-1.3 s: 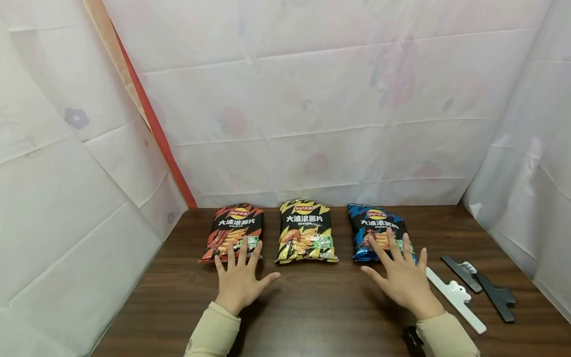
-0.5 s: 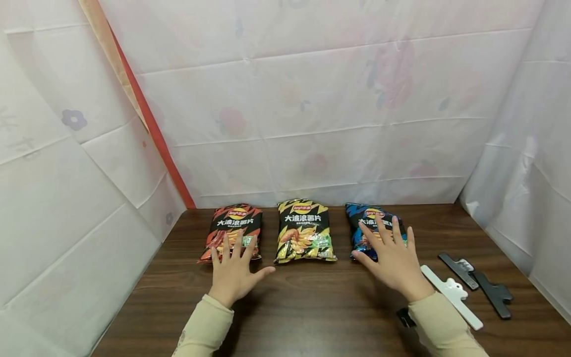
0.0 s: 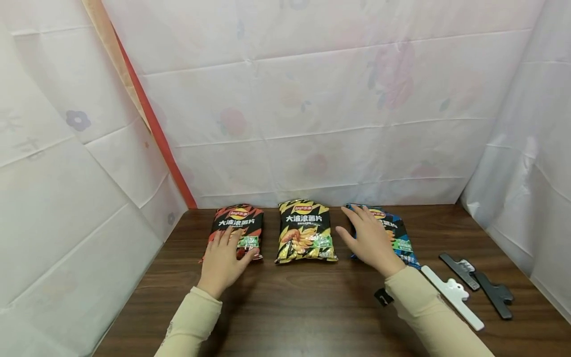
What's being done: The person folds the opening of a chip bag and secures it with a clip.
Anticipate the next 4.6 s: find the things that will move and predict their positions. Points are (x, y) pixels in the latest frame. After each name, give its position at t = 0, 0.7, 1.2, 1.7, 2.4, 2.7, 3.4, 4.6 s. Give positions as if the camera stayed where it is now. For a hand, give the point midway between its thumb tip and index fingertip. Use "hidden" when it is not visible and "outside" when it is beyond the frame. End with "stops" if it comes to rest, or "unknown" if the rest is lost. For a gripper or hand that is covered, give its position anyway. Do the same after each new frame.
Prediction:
left hand: (240, 241) (217, 227) (209, 226) (204, 230) (206, 234) (205, 235) (207, 236) (209, 239)
right hand: (332, 219) (295, 214) (269, 220) (257, 228) (250, 233) (247, 238) (247, 238) (251, 236)

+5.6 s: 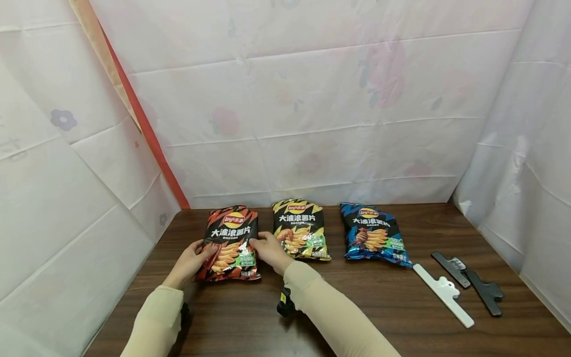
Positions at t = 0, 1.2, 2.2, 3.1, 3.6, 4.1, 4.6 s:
red and black chip bag: (229, 244) (235, 252) (245, 259) (262, 262) (274, 263) (285, 262) (295, 261)
left hand: (201, 244) (205, 247) (217, 252) (233, 257) (244, 257) (255, 258) (265, 257)
right hand: (246, 237) (250, 238) (263, 241) (280, 243) (293, 243) (304, 242) (314, 241)

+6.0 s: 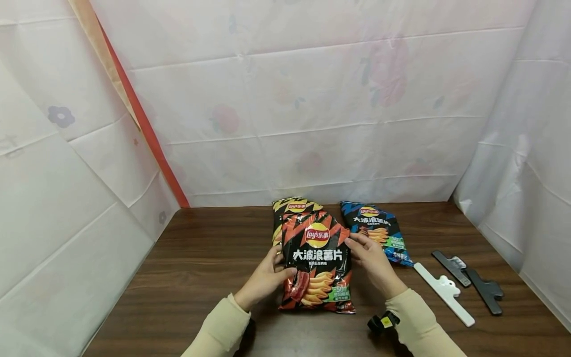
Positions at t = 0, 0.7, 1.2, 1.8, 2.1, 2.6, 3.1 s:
left hand: (286, 258) (287, 258) (285, 254) (278, 235) (275, 219) (287, 200) (313, 208)

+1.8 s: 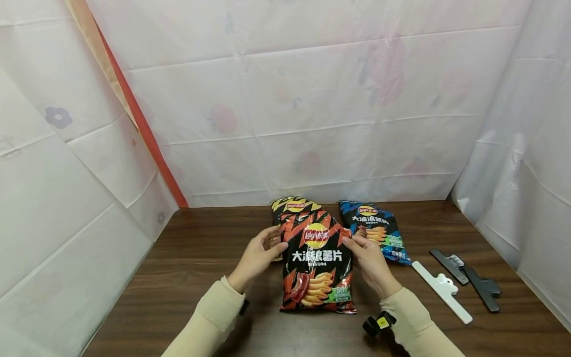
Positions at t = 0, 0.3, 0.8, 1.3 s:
left hand: (276, 235) (274, 219) (285, 200) (311, 208)

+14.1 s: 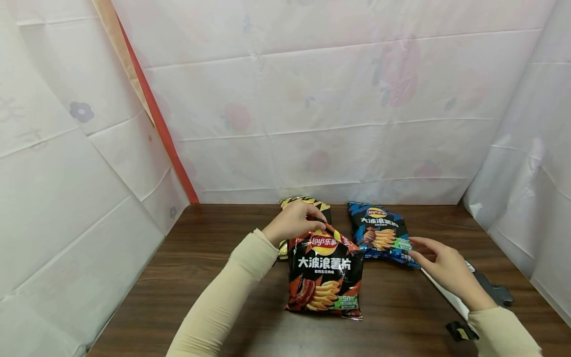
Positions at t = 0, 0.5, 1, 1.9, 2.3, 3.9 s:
right hand: (402, 246) (424, 258) (429, 269) (429, 282) (430, 283) (446, 294)

